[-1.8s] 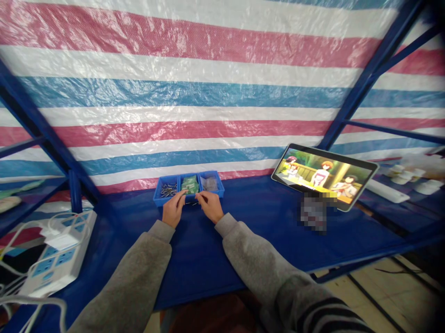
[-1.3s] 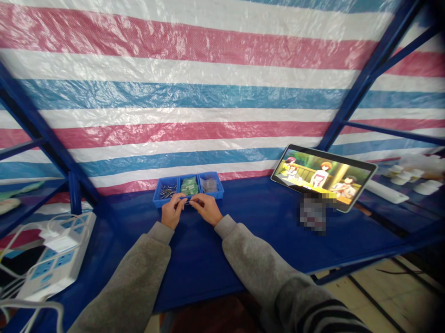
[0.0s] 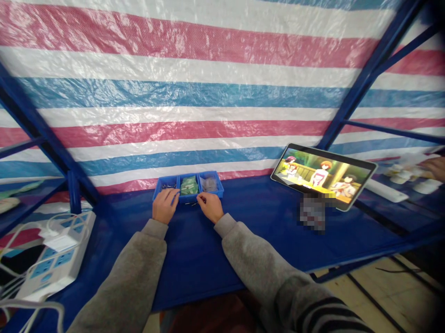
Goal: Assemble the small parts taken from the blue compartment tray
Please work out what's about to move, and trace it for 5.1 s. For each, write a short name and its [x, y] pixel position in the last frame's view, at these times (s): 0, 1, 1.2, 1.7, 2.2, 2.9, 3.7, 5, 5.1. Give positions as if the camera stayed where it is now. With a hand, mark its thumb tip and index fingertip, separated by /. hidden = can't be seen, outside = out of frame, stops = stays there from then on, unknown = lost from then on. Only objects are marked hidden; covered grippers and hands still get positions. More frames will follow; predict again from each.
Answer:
left hand: [179, 196]/[181, 191] [189, 204]/[187, 204] [189, 203]/[189, 201] [188, 202]/[188, 198] [187, 202]/[187, 199] [184, 200]/[186, 199] [187, 200]/[190, 195] [185, 199]/[183, 213] [187, 200]/[185, 214]

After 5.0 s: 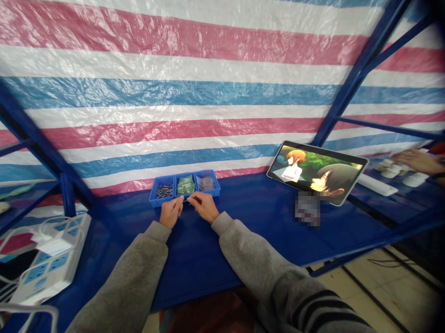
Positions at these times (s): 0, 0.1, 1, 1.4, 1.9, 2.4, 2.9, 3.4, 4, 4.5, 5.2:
left hand: [182, 199]/[181, 213] [184, 200]/[182, 214] [186, 201]/[185, 200] [182, 199]/[183, 205] [183, 200]/[184, 204] [182, 199]/[184, 197] [184, 200]/[186, 197] [183, 200]/[181, 197] [183, 200]/[184, 199] [185, 201]/[186, 201] [182, 200]/[185, 196]

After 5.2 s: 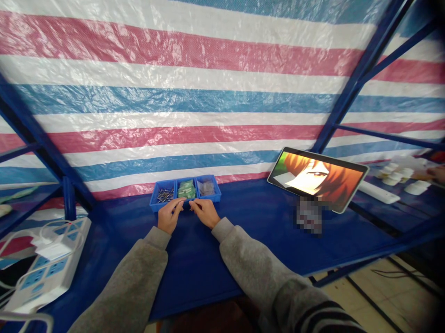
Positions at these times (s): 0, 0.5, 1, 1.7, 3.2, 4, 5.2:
left hand: [182, 205]/[186, 200] [184, 206]/[188, 201] [184, 205]/[187, 202] [184, 205]/[185, 203] [191, 211]/[189, 211] [188, 207]/[187, 205] [182, 204]/[182, 211]

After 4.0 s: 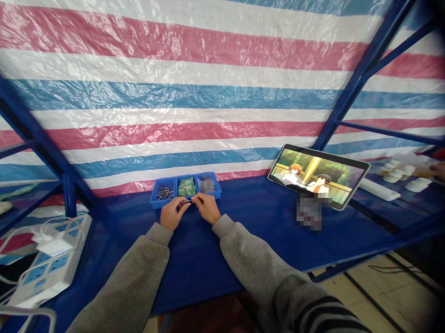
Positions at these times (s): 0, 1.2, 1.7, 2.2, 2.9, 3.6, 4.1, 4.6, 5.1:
left hand: [189, 204]/[187, 202] [182, 201]/[183, 208] [184, 202]/[183, 212] [185, 202]/[185, 209] [184, 203]/[186, 200] [185, 202]/[186, 203] [185, 204]/[189, 198] [186, 203]/[189, 198] [182, 201]/[185, 193]

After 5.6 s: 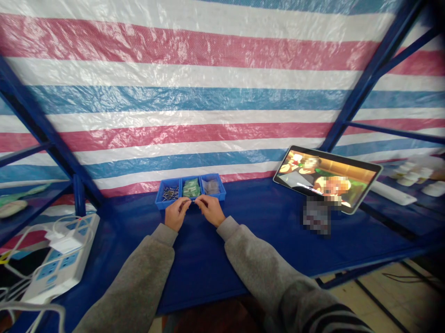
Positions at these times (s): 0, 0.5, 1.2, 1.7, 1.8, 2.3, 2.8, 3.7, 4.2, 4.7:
small thin metal part: hidden hidden hidden [198, 206] [198, 206] [194, 205] [193, 201] [192, 200] [192, 199] [194, 197]
left hand: [190, 203]/[191, 201] [190, 204]/[191, 206] [173, 197]/[176, 191] [189, 207]/[194, 203] [190, 207]/[195, 204] [191, 206]/[192, 206] [189, 204]/[190, 203] [188, 203]/[188, 202] [187, 202]/[186, 202] [188, 203]/[193, 197]
right hand: [196, 201]/[195, 205] [197, 199]/[197, 205] [207, 200]/[205, 202] [207, 208]/[207, 207] [206, 208]/[206, 207] [196, 205]/[197, 205] [197, 199]/[197, 202] stops

